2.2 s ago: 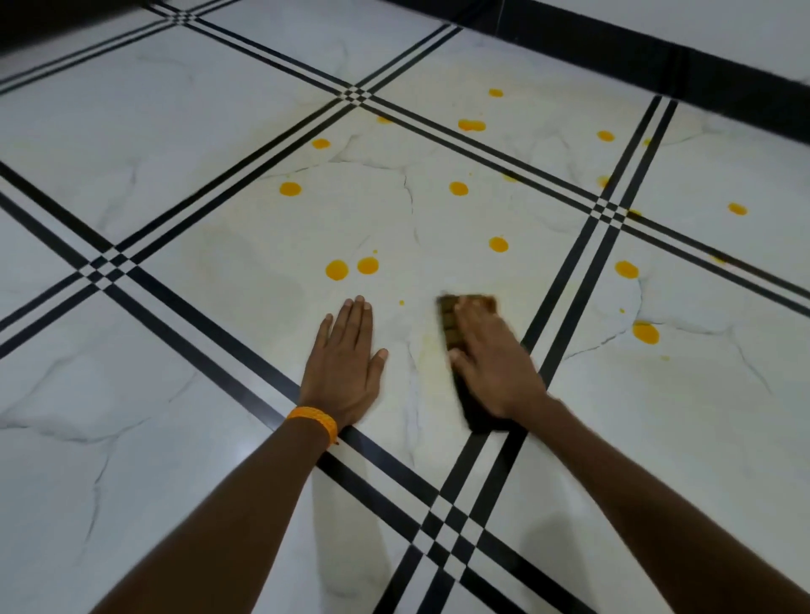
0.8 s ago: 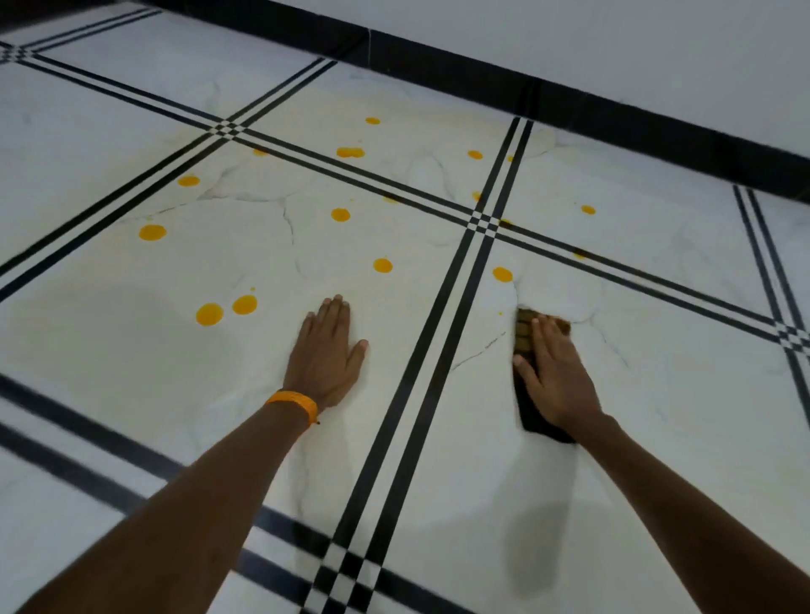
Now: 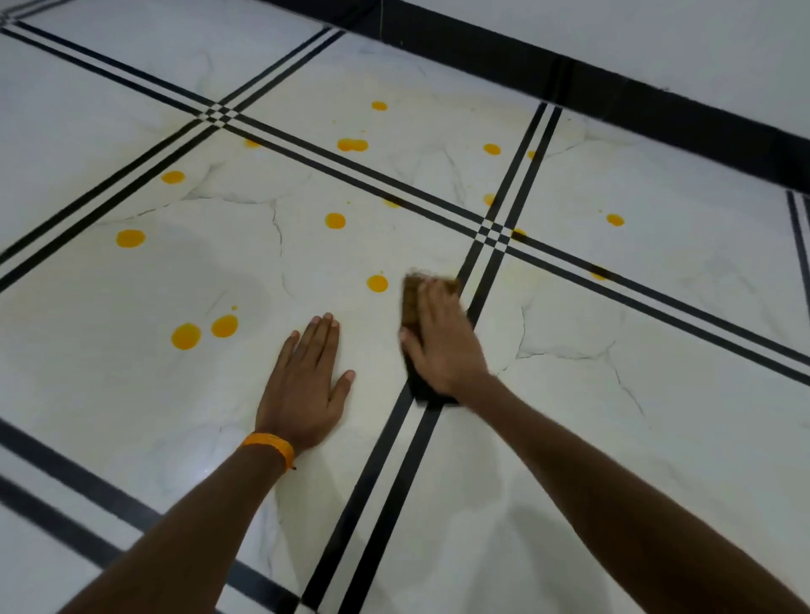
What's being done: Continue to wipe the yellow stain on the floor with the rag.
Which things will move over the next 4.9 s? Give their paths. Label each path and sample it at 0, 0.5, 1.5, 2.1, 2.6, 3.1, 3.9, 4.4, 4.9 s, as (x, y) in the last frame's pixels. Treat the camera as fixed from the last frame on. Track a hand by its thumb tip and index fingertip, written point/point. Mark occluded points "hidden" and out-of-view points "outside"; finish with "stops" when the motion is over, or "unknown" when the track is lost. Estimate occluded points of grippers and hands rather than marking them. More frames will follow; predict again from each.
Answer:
brown and black plaid rag: (430, 338) (437, 375) (575, 326) (541, 294) (618, 297) (594, 247) (567, 258) (573, 264) (566, 254)
left hand: (347, 371)/(331, 322) (348, 370)/(329, 322) (457, 320)/(448, 280) (465, 313)/(454, 273) (481, 276)/(453, 233) (483, 275)/(455, 231) (483, 276)/(455, 230) (483, 276)/(454, 230) (494, 258)/(449, 208)
right hand: (408, 324)/(432, 286) (408, 365)/(422, 315) (557, 309)/(582, 291) (532, 281)/(542, 257) (604, 284)/(619, 272) (580, 234)/(594, 219) (554, 246)/(564, 227) (562, 249)/(589, 238) (552, 239)/(575, 227)

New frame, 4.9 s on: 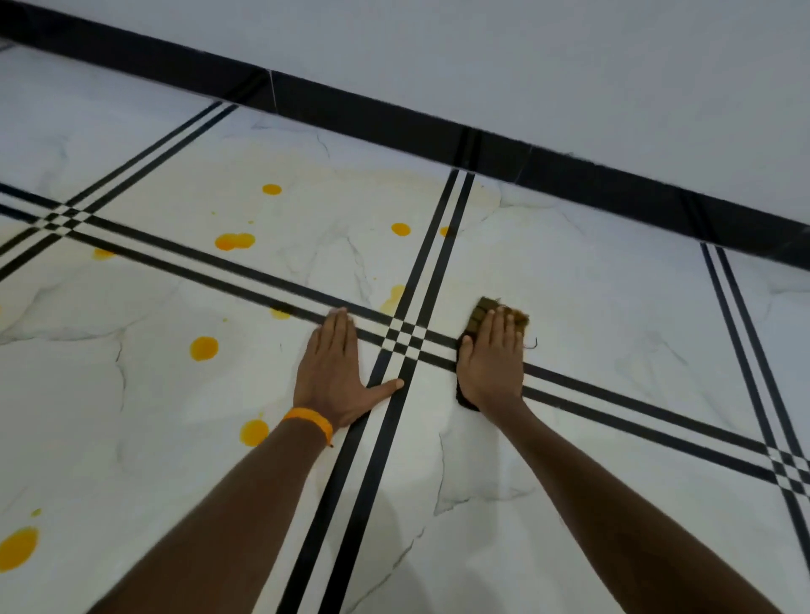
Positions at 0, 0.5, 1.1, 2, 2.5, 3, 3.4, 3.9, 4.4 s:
brown and black plaid rag: (489, 351) (397, 262) (446, 280) (484, 351) (443, 337) (419, 414) (302, 452) (303, 433) (325, 364)
left hand: (401, 377)/(347, 315) (403, 366)/(348, 307) (403, 366)/(348, 307) (403, 369)/(345, 311) (394, 445)/(349, 383) (365, 463)/(322, 404) (141, 464)/(113, 424) (139, 459)/(113, 421) (135, 391)/(107, 356)
right hand: (470, 337)/(495, 317) (384, 258)/(393, 234) (431, 273)/(437, 246) (464, 340)/(482, 315) (418, 324)/(443, 301) (394, 405)/(408, 361) (275, 454)/(286, 399) (276, 436)/(289, 380) (294, 357)/(324, 318)

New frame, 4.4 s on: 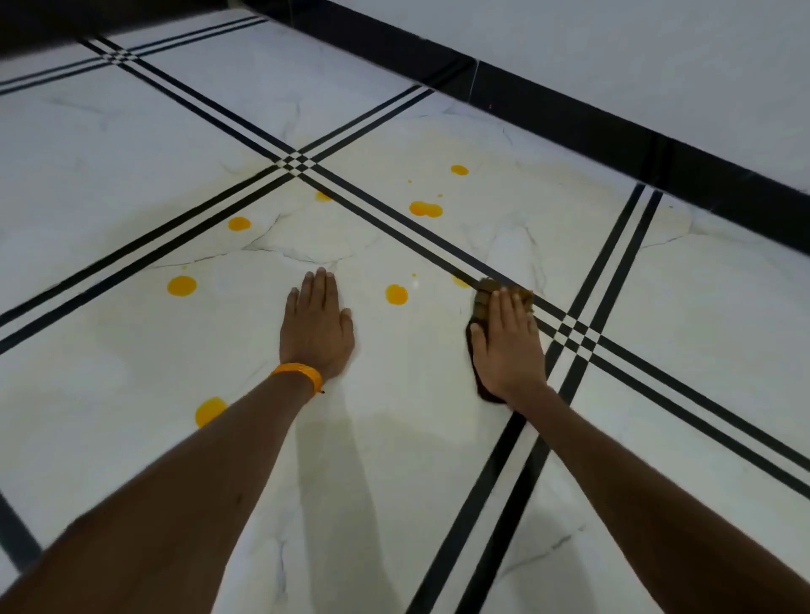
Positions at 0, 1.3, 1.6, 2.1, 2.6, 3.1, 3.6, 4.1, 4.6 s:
brown and black plaid rag: (500, 338) (528, 263) (454, 309) (524, 237) (517, 188) (464, 209) (500, 223) (504, 216) (454, 251)
left hand: (340, 314)/(324, 280) (343, 309)/(326, 274) (344, 308)/(326, 278) (345, 260)/(332, 230) (344, 257)/(329, 224) (345, 259)/(331, 228) stops
right hand: (481, 322)/(503, 296) (508, 251)/(530, 237) (433, 302)/(442, 273) (505, 225)/(531, 214) (502, 175)/(530, 169) (450, 203)/(457, 182) (481, 212)/(497, 197) (486, 202)/(511, 192) (432, 242)/(451, 224)

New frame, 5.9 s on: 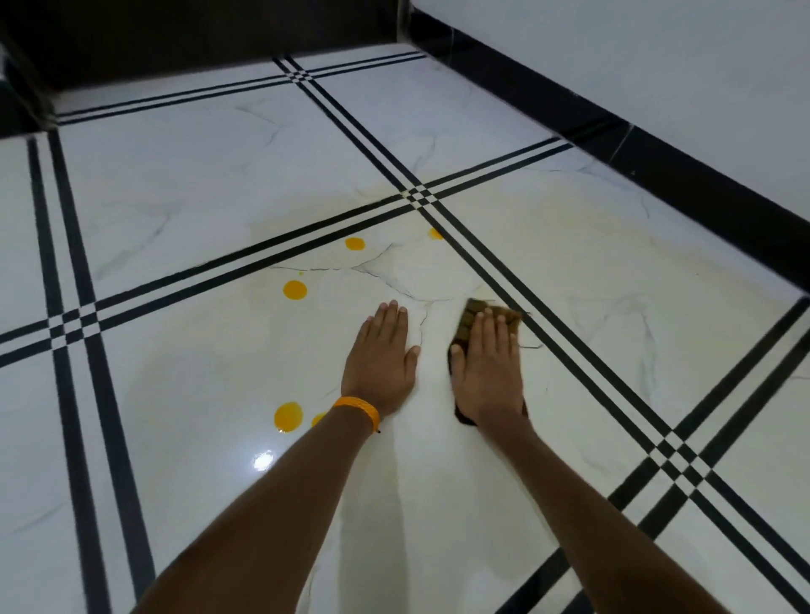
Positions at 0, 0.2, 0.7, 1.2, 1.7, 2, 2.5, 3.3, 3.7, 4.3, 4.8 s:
brown and black plaid rag: (487, 360) (464, 378) (437, 322) (402, 268) (405, 232) (400, 274) (357, 303) (366, 352) (377, 403) (228, 372) (411, 401)
left hand: (412, 345)/(399, 308) (398, 334)/(390, 313) (231, 333)/(222, 304) (233, 331)/(222, 300) (232, 330)/(221, 297) (231, 328)/(220, 296) (230, 329)/(220, 296) (227, 331)/(219, 306) (154, 391)/(135, 366) (150, 396)/(130, 363) (148, 397)/(129, 364)
right hand: (461, 345)/(484, 320) (439, 370)/(454, 332) (411, 313)/(436, 289) (378, 255)/(410, 240) (383, 221)/(404, 203) (375, 269)/(394, 244) (337, 304)/(344, 269) (345, 349)/(351, 311) (342, 397)/(372, 361) (212, 391)/(192, 355) (379, 402)/(405, 364)

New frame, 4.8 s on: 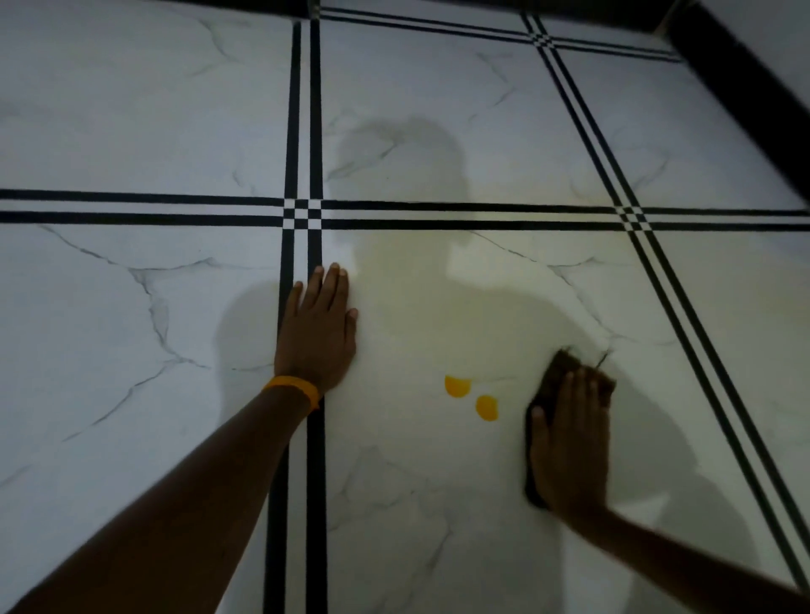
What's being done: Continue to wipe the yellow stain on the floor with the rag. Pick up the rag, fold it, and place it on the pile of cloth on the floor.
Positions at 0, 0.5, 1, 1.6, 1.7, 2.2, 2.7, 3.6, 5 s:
brown and black plaid rag: (568, 425) (442, 399) (452, 425) (608, 419) (624, 433) (484, 308) (574, 450) (575, 497) (791, 380)
left hand: (351, 309)/(340, 271) (352, 311)/(341, 274) (353, 311)/(341, 273) (355, 332)/(344, 293) (356, 334)/(346, 295) (360, 334)/(358, 295) (359, 341)/(358, 300) (591, 384)/(588, 352) outside
right hand: (539, 411)/(570, 386) (426, 408)/(426, 360) (436, 429)/(437, 376) (585, 404)/(603, 370) (604, 417)/(628, 393) (463, 297)/(488, 273) (548, 438)/(568, 402) (576, 456)/(592, 451) outside

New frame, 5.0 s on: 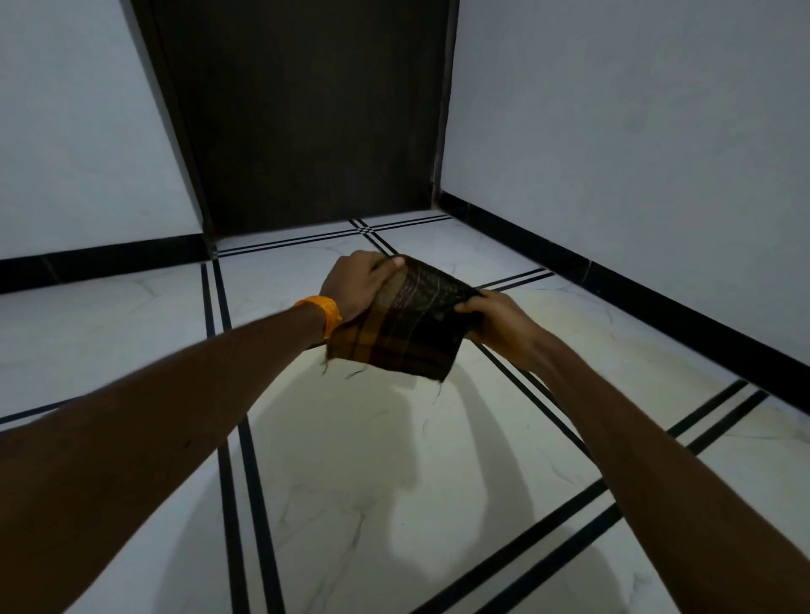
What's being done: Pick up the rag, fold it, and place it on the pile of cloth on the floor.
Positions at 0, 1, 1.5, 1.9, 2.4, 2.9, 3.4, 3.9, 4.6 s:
brown and black plaid rag: (405, 322) (418, 320) (409, 343) (453, 240) (432, 299) (437, 300) (447, 328) (431, 331) (430, 320)
left hand: (400, 253)/(387, 281) (395, 250)/(415, 299) (410, 290)/(416, 313) (391, 270)/(419, 243) (365, 266)/(387, 261) (390, 257)/(399, 262) (397, 293)/(397, 294) (394, 280)/(384, 273) (400, 314)/(407, 292)
right hand: (455, 312)/(444, 304) (459, 302)/(436, 301) (452, 309)/(447, 298) (487, 264)/(489, 240) (493, 275)/(490, 260) (500, 271)/(484, 262) (514, 274)/(464, 296) (494, 291)/(452, 311) (468, 315)/(471, 282)

